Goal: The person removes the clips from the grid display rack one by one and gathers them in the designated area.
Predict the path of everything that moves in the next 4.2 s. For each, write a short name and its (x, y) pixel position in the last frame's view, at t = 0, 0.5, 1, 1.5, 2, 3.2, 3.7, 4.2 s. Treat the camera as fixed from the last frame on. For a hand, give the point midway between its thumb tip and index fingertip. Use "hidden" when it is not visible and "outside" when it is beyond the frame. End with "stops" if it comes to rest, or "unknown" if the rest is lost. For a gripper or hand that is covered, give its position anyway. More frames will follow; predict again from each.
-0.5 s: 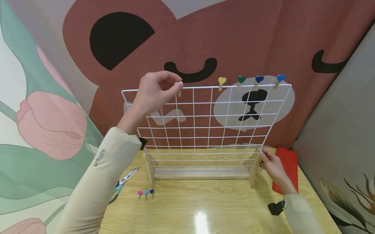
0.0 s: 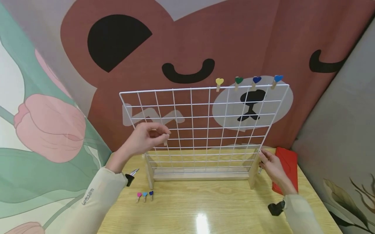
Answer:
white heart clip: (166, 139) (161, 154) (154, 164) (145, 178) (136, 186) (133, 194) stops
left hand: (171, 137) (166, 152) (158, 163) (149, 175) (140, 184) (135, 194) (133, 192) (136, 177)

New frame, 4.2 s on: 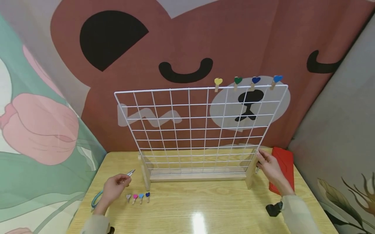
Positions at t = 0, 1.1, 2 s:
left hand: (132, 179) (175, 131) (202, 82)

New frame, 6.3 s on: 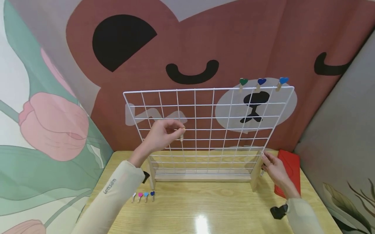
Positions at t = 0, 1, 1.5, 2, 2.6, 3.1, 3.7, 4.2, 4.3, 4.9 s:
yellow heart clip: (182, 135) (166, 172) (153, 187) (149, 204) (151, 208) stops
left hand: (186, 131) (168, 167) (155, 183) (151, 200) (154, 205) (152, 205) (151, 203) (155, 181) (157, 175) (182, 128)

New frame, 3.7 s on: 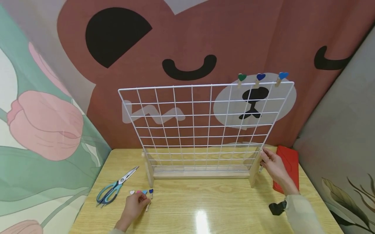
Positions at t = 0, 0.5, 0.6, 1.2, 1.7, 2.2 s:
left hand: (150, 201) (153, 179) (155, 173) (179, 125) (206, 98) (227, 80)

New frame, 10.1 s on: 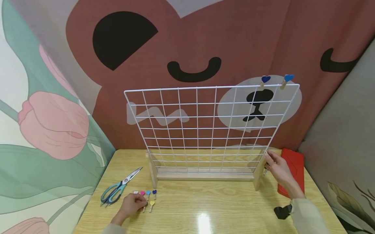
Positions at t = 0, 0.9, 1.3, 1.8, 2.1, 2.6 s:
left hand: (147, 204) (145, 202) (154, 179) (181, 153) (203, 136) (233, 108)

